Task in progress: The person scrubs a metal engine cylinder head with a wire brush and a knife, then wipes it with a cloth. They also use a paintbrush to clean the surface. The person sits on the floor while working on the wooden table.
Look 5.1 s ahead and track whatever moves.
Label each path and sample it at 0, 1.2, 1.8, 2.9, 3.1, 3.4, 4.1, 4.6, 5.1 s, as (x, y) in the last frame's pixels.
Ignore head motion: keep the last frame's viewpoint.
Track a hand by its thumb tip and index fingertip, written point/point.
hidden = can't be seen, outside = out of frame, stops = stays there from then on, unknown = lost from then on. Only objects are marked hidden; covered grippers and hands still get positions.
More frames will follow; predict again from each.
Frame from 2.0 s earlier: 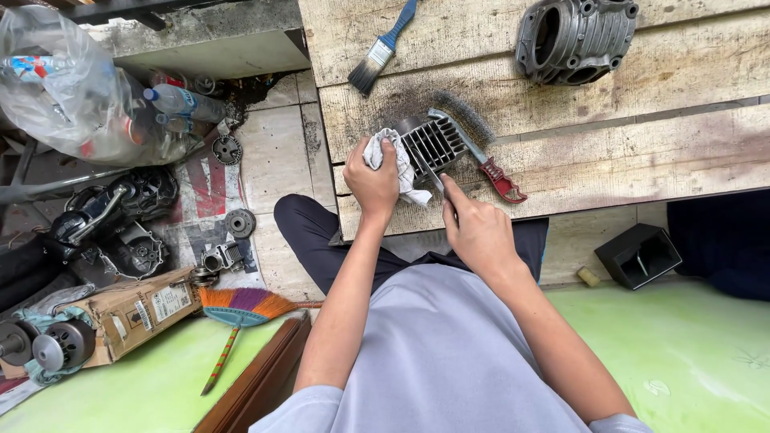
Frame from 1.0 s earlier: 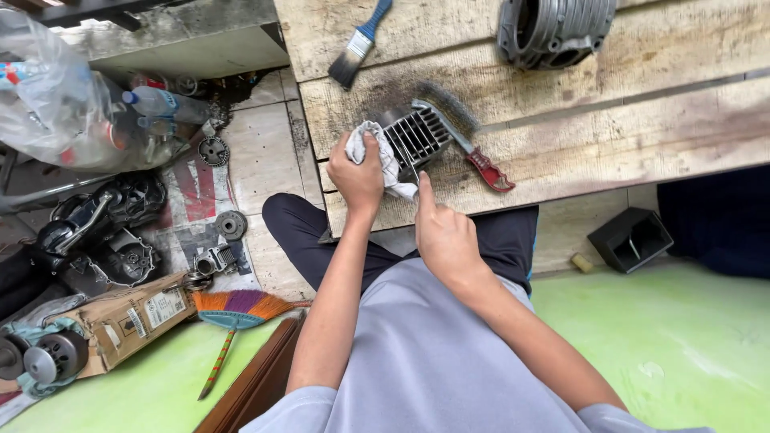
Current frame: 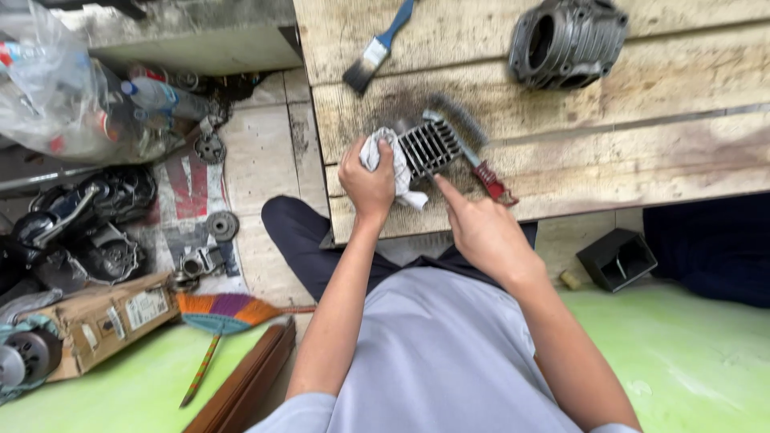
white cloth rag: (389, 159) (392, 160) (388, 162) (389, 165) (386, 166) (384, 174) (381, 176) (390, 161) (387, 157)
knife with dark red handle: (433, 176) (453, 164) hidden (465, 129) (473, 162) (460, 202) (423, 177) (428, 169) (433, 161)
left hand: (383, 141)/(377, 149) (384, 142)/(385, 155) (386, 143)/(383, 155) (386, 146)/(381, 153) (385, 149)/(382, 157) (378, 157)/(379, 160) (377, 160)/(376, 167) (390, 145)/(384, 142) (383, 141)/(381, 141)
right hand: (452, 210)/(437, 183) (476, 166)/(471, 167) (463, 150)/(467, 146) (508, 117)/(518, 113) (495, 178)/(501, 157) (482, 228)/(474, 208) (441, 216)/(424, 179) (443, 156)/(454, 168) (457, 188)/(440, 167)

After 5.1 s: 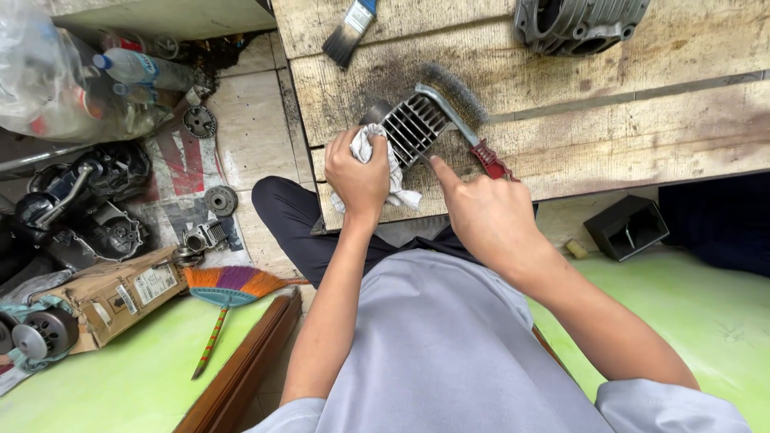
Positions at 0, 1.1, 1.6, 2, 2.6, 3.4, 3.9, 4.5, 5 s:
knife with dark red handle: (426, 158) (426, 155) (427, 158) (423, 161) (425, 154) (424, 179) (420, 163) (423, 157) (436, 177)
left hand: (370, 132)/(369, 130) (378, 133)/(375, 127) (381, 132)/(376, 129) (381, 132)/(375, 127) (377, 128)/(375, 127) (378, 138)/(375, 130) (375, 139)/(374, 134) (381, 143)/(377, 139) (385, 144)/(377, 137)
right hand: (452, 189)/(434, 163) (452, 191)/(435, 158) (448, 199)/(429, 164) (433, 211)/(428, 164) (449, 182)/(432, 164) (449, 221)/(430, 181) (441, 201)/(425, 169) (446, 180)/(432, 169) (437, 168)/(449, 170)

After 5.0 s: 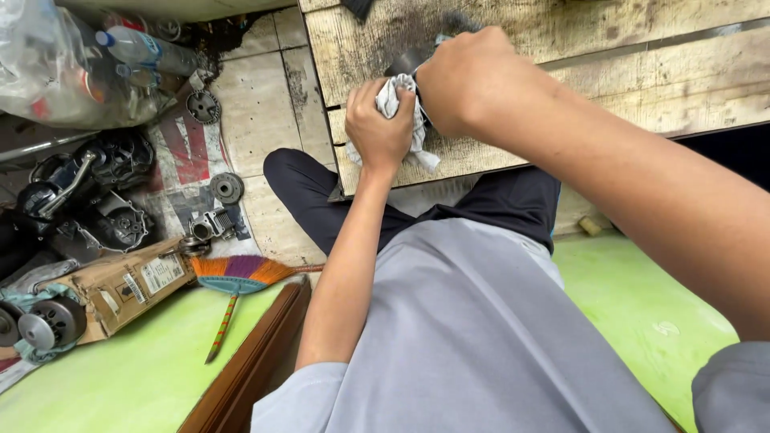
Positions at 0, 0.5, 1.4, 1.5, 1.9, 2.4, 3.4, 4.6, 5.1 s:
finned metal engine cylinder: (414, 75) (437, 91) (434, 97) (435, 97) (437, 101) (438, 99) (440, 97) stops
white cloth rag: (398, 102) (401, 114) (397, 129) (401, 131) (401, 132) (401, 132) (402, 129) (404, 132) (407, 132)
knife with dark red handle: (460, 113) (476, 134) (474, 137) (474, 138) (473, 139) (470, 126) (485, 122) (476, 117) (482, 116)
left hand: (404, 88)/(395, 84) (404, 102)/(399, 97) (404, 115)/(399, 104) (410, 120)/(406, 107) (409, 119)/(405, 109) (409, 120)/(406, 109) (411, 116)/(407, 106) (411, 121)/(408, 110) (415, 122)/(411, 111)
right hand: (461, 103)/(474, 105) (502, 182)/(493, 147) (463, 156)/(451, 132) (462, 143)/(457, 136) (500, 185)/(477, 149) (502, 176)/(478, 132) (513, 152)/(500, 130) (492, 150)/(484, 109) (500, 153)/(491, 123)

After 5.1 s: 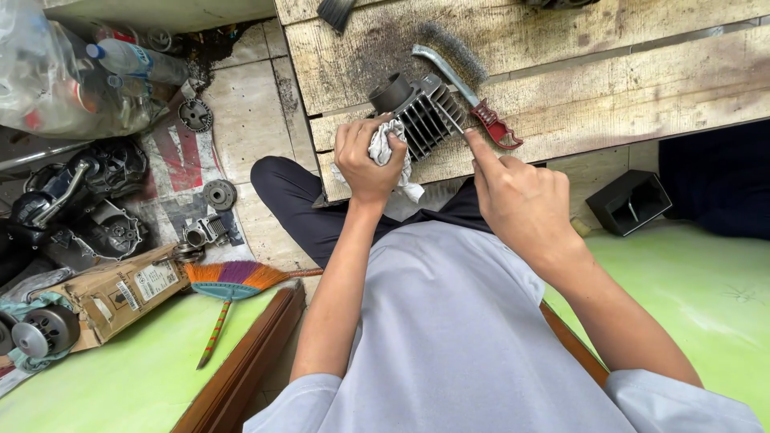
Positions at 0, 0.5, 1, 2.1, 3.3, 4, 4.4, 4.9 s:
finned metal engine cylinder: (421, 115) (422, 113) (423, 114) (413, 111) (404, 111) (410, 116) (408, 116) (416, 113)
knife with dark red handle: (458, 129) (457, 126) (458, 150) (448, 103) hidden hidden (425, 59) (445, 119)
right hand: (477, 164)/(467, 135) (472, 172)/(466, 128) (466, 173)/(454, 135) (486, 120)/(457, 89) (453, 109)/(440, 81) (469, 114)/(460, 93) (461, 80)/(434, 58) (465, 161)/(452, 128)

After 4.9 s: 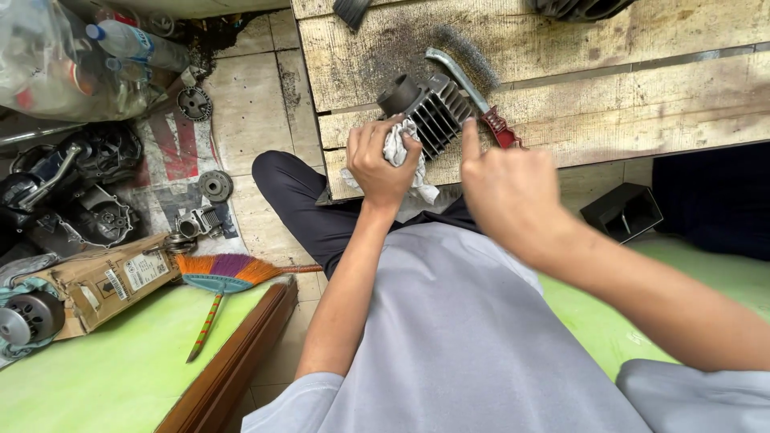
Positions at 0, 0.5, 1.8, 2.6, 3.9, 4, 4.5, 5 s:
knife with dark red handle: (463, 120) (458, 123) (518, 126) (539, 71) (494, 89) (502, 84) (543, 71) (536, 72)
right hand: (481, 164)/(469, 130) (475, 156)/(469, 130) (529, 131)/(541, 128) (540, 65)/(571, 65) (500, 89)/(521, 81) (510, 84)/(534, 78) (530, 72)/(565, 69) (527, 74)/(559, 70)

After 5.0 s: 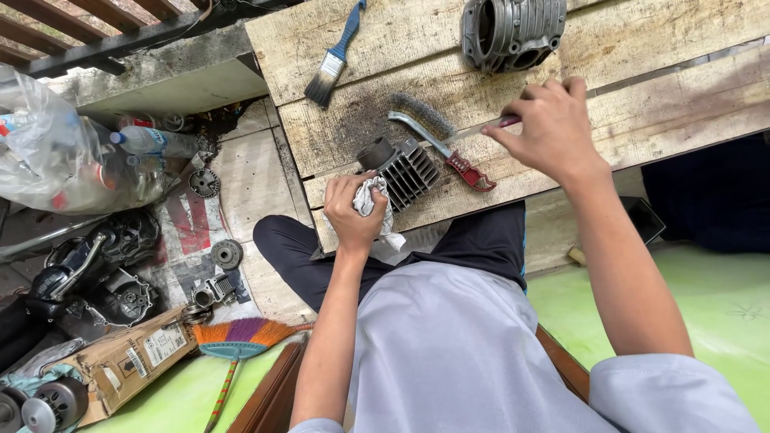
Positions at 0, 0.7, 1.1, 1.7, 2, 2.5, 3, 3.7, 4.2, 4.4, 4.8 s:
finned metal engine cylinder: (402, 172) (402, 172) (402, 173) (402, 168) (400, 169) (396, 162) (399, 153) (397, 152) (393, 157) (385, 152) (402, 159)
white cloth rag: (371, 198) (372, 200) (372, 201) (372, 193) (372, 193) (366, 180) (365, 167) (363, 172) (356, 172) (347, 174) (367, 180)
knife with dark red handle: (487, 126) (488, 119) (452, 136) (453, 131) (451, 133) (489, 150) (469, 187) (448, 199) (438, 200) (431, 181) (425, 196)
left hand: (375, 190)/(374, 174) (376, 190)/(376, 179) (378, 192)/(376, 182) (377, 184)/(375, 178) (375, 183)/(374, 175) (366, 168)/(359, 163) (369, 154)/(358, 150) (360, 156)/(351, 150) (351, 160)/(353, 158) (336, 161)/(334, 156) (361, 165)/(353, 161)
right hand: (479, 129)/(507, 121) (492, 121)/(514, 117) (457, 137)/(477, 131) (446, 135)/(470, 129) (447, 133)/(472, 131) (475, 153)/(495, 151) (484, 203)/(485, 191) (463, 217)/(461, 204) (450, 217)/(449, 205) (459, 216)/(446, 184) (450, 220)/(437, 200)

